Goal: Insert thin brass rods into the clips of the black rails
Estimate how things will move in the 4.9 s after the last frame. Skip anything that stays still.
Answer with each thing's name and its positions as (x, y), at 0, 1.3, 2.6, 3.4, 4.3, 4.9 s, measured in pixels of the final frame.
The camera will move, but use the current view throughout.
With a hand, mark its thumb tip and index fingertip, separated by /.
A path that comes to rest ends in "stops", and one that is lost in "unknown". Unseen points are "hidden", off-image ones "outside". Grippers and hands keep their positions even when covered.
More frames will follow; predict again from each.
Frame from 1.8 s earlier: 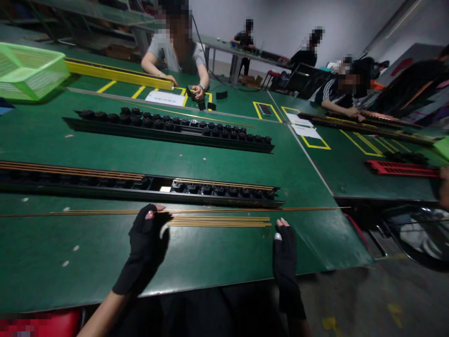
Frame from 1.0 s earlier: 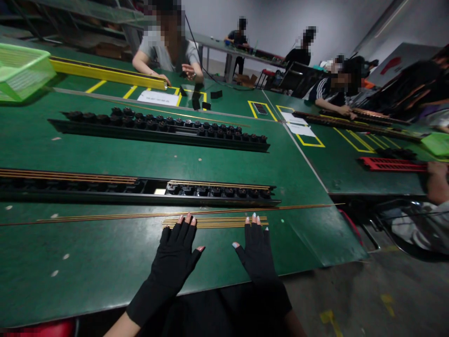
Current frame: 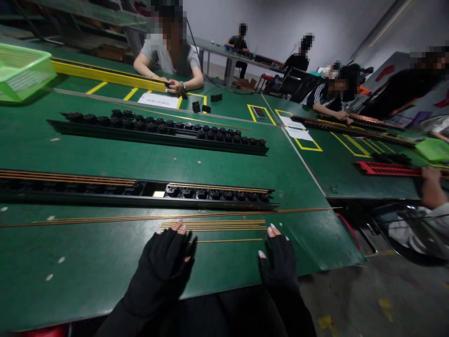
short thin brass rod: (213, 241) (218, 244) (223, 191) stops
left hand: (182, 252)/(188, 230) (202, 239)/(210, 231) (216, 204)/(217, 187) (217, 203)/(217, 184) (219, 204)/(217, 183) (221, 205)/(218, 184)
right hand: (260, 251)/(264, 231) (239, 241)/(235, 236) (240, 195)/(237, 193) (256, 193)/(255, 187) (290, 195)/(286, 188) (235, 173)/(236, 163)

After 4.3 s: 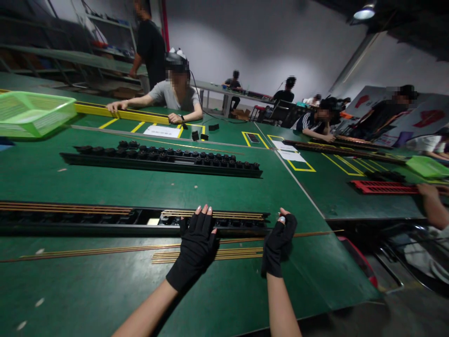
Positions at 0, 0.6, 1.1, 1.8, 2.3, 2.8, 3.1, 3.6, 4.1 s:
left hand: (215, 231)/(213, 209) (217, 232)/(214, 210) (218, 235)/(217, 221) (212, 206)/(212, 206) (212, 203)/(213, 205) stops
right hand: (284, 220)/(280, 212) (230, 198)/(231, 188) (214, 200)/(213, 196) (216, 198)/(215, 195) (215, 200)/(212, 201) (222, 193)/(221, 195) (218, 195)/(217, 200) (227, 189)/(226, 192) (228, 194)/(228, 199)

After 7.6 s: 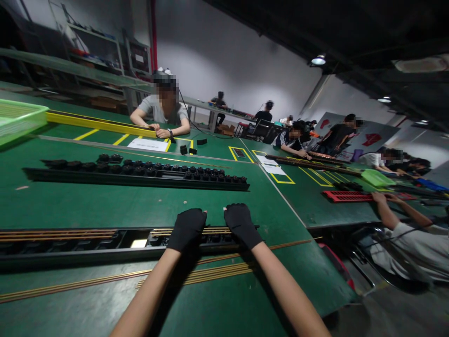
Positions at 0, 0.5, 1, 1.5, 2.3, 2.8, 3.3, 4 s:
right hand: (225, 209)/(227, 214) (221, 211)/(221, 215) (214, 208)/(217, 213) (212, 209)/(212, 213) stops

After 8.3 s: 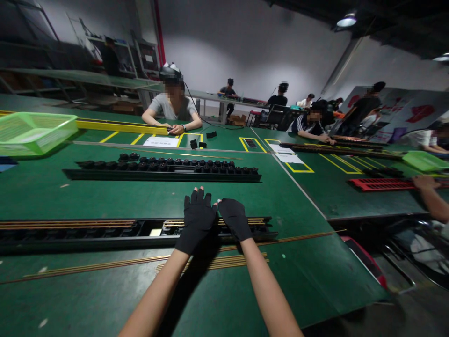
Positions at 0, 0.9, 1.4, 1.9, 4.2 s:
left hand: (214, 204)/(209, 197) (218, 208)/(215, 209) (216, 218)/(217, 214) (214, 200)/(206, 191) (218, 206)/(216, 209)
right hand: (221, 205)/(220, 207) (220, 200)/(222, 201) (221, 198)/(222, 202) (225, 194)/(224, 196) unknown

